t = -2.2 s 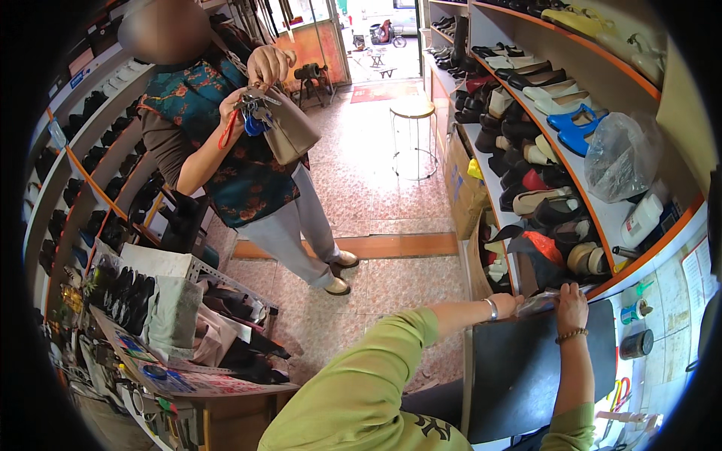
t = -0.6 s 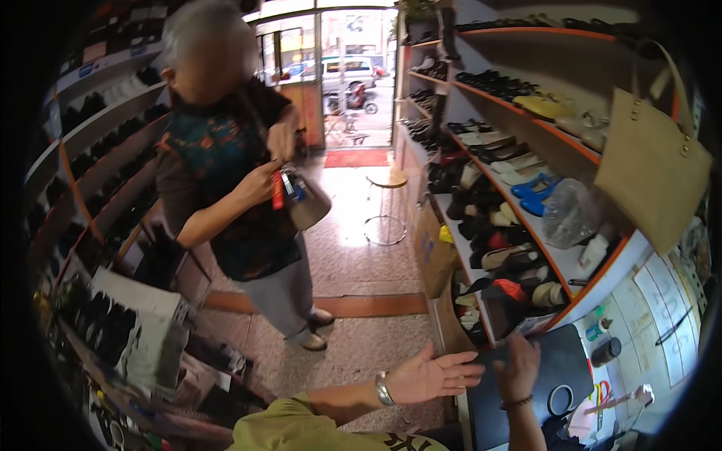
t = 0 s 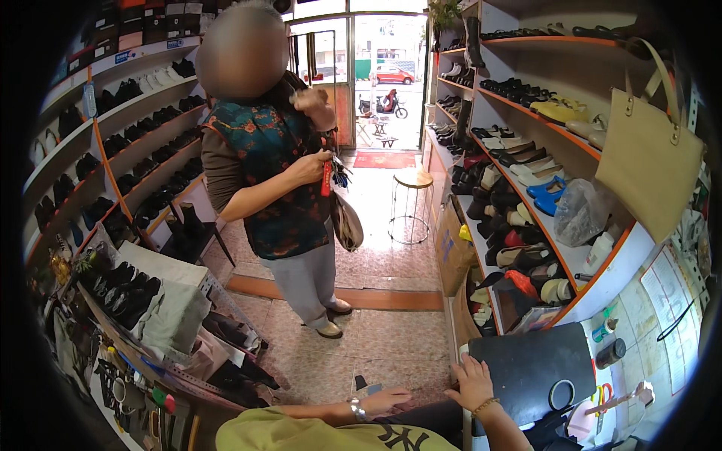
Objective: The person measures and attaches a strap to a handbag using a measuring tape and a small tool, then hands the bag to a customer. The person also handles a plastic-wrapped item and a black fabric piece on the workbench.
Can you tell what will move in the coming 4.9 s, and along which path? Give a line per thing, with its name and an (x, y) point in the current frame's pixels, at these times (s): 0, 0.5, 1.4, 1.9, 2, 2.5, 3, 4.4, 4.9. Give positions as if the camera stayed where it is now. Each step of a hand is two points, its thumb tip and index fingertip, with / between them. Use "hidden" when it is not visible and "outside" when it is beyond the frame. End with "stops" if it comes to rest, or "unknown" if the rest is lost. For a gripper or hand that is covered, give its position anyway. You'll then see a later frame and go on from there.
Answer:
taupe leather handbag: (346, 223) (346, 223) (346, 223) (346, 223) (346, 223) (346, 223) (346, 223) (325, 244) (375, 287)
long taupe shoulder strap: (299, 111) (299, 111) (299, 111) (299, 111) (299, 111) (299, 111) (299, 111) (368, 212) (332, 207)
white tape ring: (562, 395) (562, 395) (562, 395) (562, 395) (562, 395) (573, 387) (579, 388) stops
left hand: (409, 394)/(413, 399) (415, 402)/(421, 399) (379, 340)/(379, 337) (385, 343)/(387, 342) (390, 342)/(391, 340) (376, 334)/(374, 328) (347, 241)/(325, 208) (343, 170)/(356, 155) (330, 175)/(336, 171)
right hand: (448, 392)/(455, 366) (455, 390)/(455, 369) (455, 389)/(458, 377) (528, 416)/(543, 406) (544, 415)/(556, 408) (562, 390)/(568, 386) (534, 376)/(543, 366) (330, 254)/(340, 251) (380, 275)/(387, 269)

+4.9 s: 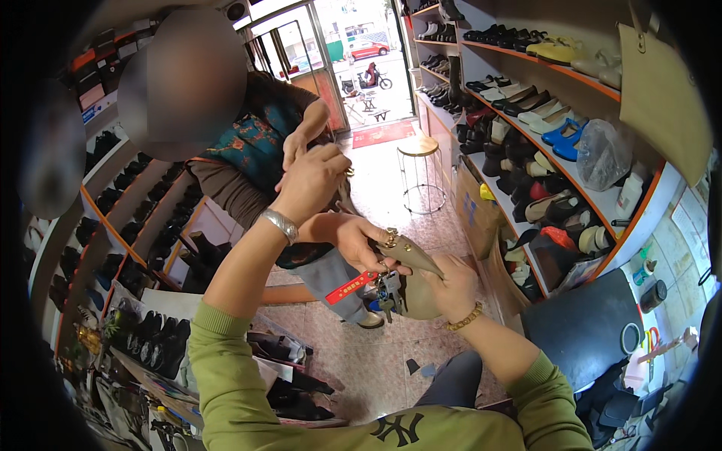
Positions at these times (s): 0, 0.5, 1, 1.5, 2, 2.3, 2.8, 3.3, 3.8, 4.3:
taupe leather handbag: (417, 282) (527, 290) (604, 336) (619, 303) (623, 312) (629, 306) (620, 314) (625, 299) (624, 305) (624, 305)
long taupe shoulder strap: (347, 203) (501, 189) (574, 209) (542, 198) (518, 281) (521, 283) (490, 271) (471, 278) (573, 325) (577, 352)
left hand: (338, 173)/(344, 166) (507, 202)/(517, 188) (582, 142)/(583, 135) (457, 112)/(458, 107) (424, 251)/(427, 248) (422, 257)/(424, 252) (335, 246)/(337, 236) (287, 234)/(292, 223) (562, 366)/(558, 373) (578, 446)/(584, 446)
right hand: (422, 270)/(428, 261) (576, 308)/(586, 290) (622, 358)/(629, 353) (640, 336)/(647, 325) (643, 337)/(648, 335) (640, 324)/(667, 306) (632, 294)/(628, 285) (644, 294)/(640, 283) (603, 401)/(614, 392) unknown

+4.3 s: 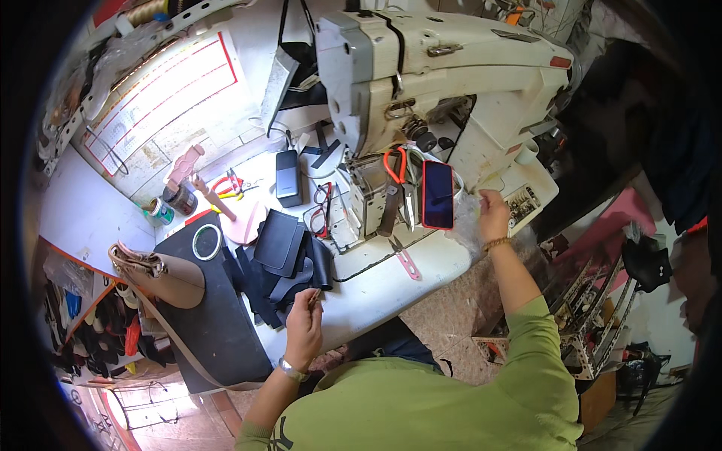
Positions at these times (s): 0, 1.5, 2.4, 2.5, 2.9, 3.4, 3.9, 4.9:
taupe leather handbag: (166, 277) (166, 277) (166, 277) (168, 272) (159, 282) (164, 288) (154, 310) (152, 314)
long taupe shoulder strap: (197, 366) (195, 368) (220, 340) (221, 338) (218, 350) (239, 361) (190, 355) (190, 355)
yellow retractable measuring tape: (483, 204) (196, 407) (226, 376) (247, 370) (152, 297) (156, 267) (168, 258) (124, 351)
left hand: (318, 303)/(318, 293) (234, 381)/(227, 377) (136, 284)/(137, 287) (138, 269)/(137, 274) (136, 280)/(141, 277) (159, 319)/(154, 307) (202, 340)/(180, 332) (171, 269)/(149, 263)
right hand: (485, 201)/(484, 191) (251, 386)/(229, 363) (260, 348)/(262, 353) (268, 333)/(267, 337) (180, 278)/(184, 277) (186, 242)/(196, 239) (179, 207)/(180, 216) (182, 279)/(179, 290)

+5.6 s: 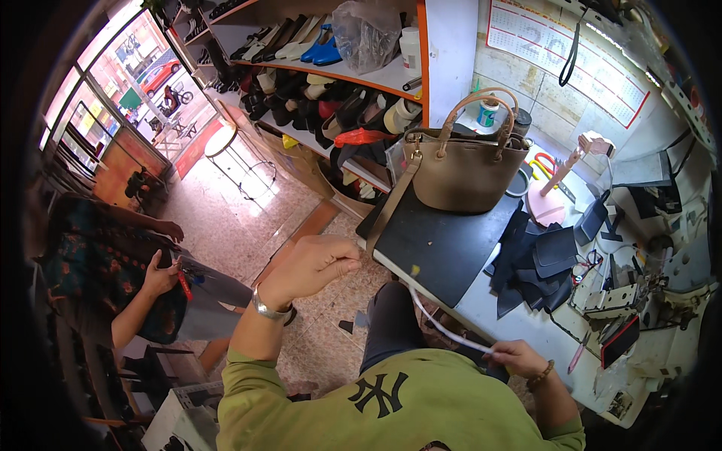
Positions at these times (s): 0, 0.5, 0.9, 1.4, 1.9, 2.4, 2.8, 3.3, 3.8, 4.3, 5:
long taupe shoulder strap: (386, 214) (386, 214) (386, 214) (386, 214) (402, 229) (401, 231) (400, 232) (398, 229) (397, 236) (397, 240) (402, 231)
yellow retractable measuring tape: (492, 353) (440, 337) (438, 284) (451, 327) (469, 292) (476, 283) (475, 283) (464, 214) (451, 207) (445, 194) (449, 202)
left hand: (361, 271)/(356, 266) (409, 263)/(429, 274) (433, 278)/(443, 301) (421, 254)/(421, 246) (418, 170)/(427, 168) (420, 164)/(430, 168) (415, 163)/(428, 166) (412, 165)/(427, 167) (418, 184)/(426, 170) (415, 174)/(421, 161) (412, 176)/(418, 162)
right hand: (490, 353)/(484, 358) (441, 342)/(448, 341) (446, 299)/(433, 282) (457, 238)/(442, 245) (435, 179)/(425, 184) (426, 174)/(421, 181) (428, 179)/(424, 184) (431, 172)/(434, 173) (429, 172)/(430, 169) (434, 156)/(438, 156) (422, 153)/(429, 156)

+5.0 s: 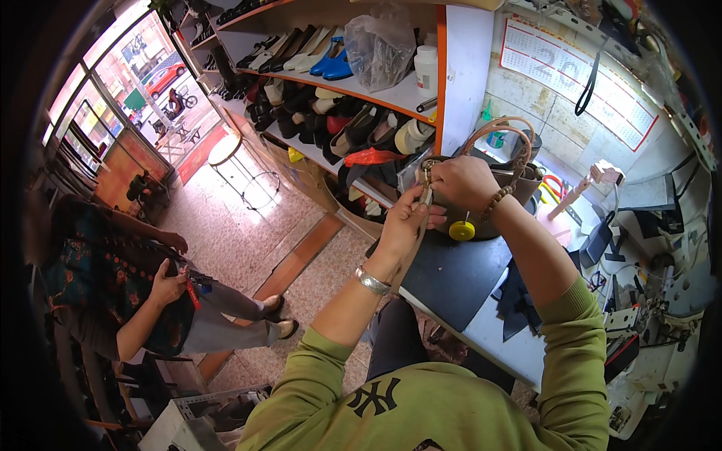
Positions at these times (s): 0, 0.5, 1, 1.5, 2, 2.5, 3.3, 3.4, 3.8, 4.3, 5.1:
long taupe shoulder strap: (411, 254) (411, 255) (409, 254) (409, 255) (425, 211) (430, 222) (419, 276) (420, 276) (418, 274) (419, 274) (424, 268)
yellow retractable measuring tape: (461, 230) (460, 232) (460, 233) (460, 237) (417, 190) (413, 188) (446, 264) (445, 264) (446, 261) (444, 260) (451, 266)
left hand: (426, 203)/(431, 188) (427, 204)/(432, 191) (425, 200)/(435, 191) (432, 201)/(434, 192) (427, 191)/(436, 196) (429, 186)/(439, 187) (431, 186)/(444, 188) (432, 186)/(446, 189) (431, 178)/(445, 188) (426, 179)/(443, 186) (418, 159)/(434, 163)
right hand: (437, 181)/(443, 183) (435, 183)/(442, 185) (436, 186)/(442, 188) (438, 184)/(439, 189) (435, 191)/(433, 200) (439, 192)/(441, 197) (431, 201)/(428, 209) (432, 203)/(430, 210) (432, 201)/(432, 210) (433, 201)/(432, 210) (442, 238)/(429, 246)

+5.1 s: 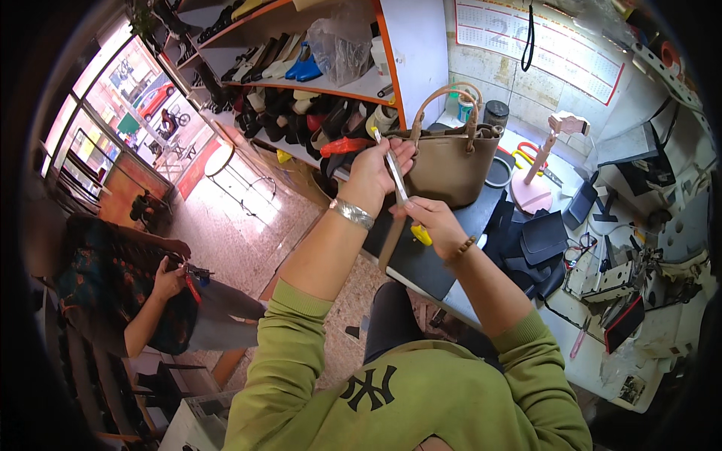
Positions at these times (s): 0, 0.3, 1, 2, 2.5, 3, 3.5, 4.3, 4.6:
long taupe shoulder strap: (393, 237) (434, 245) (491, 261) (473, 289) (509, 265) (415, 254) (433, 264) (407, 281) (414, 318)
yellow retractable measuring tape: (421, 233) (462, 277) (577, 353) (557, 384) (565, 334) (531, 290) (528, 291) (486, 261) (510, 271)
left hand: (380, 139)/(395, 140) (377, 135)/(391, 135) (352, 121)/(368, 119) (341, 113)/(351, 113) (409, 172)/(398, 150) (497, 262)/(477, 272) (430, 250)/(402, 255) (445, 238)/(446, 212) (448, 172)/(468, 183)
right hand: (405, 205)/(394, 215) (444, 255)/(437, 260) (563, 337)/(557, 319) (549, 357)/(545, 364) (550, 308)/(549, 311) (498, 270)/(496, 282) (489, 277)/(492, 285) (474, 263)/(479, 261) (477, 261)/(483, 259)

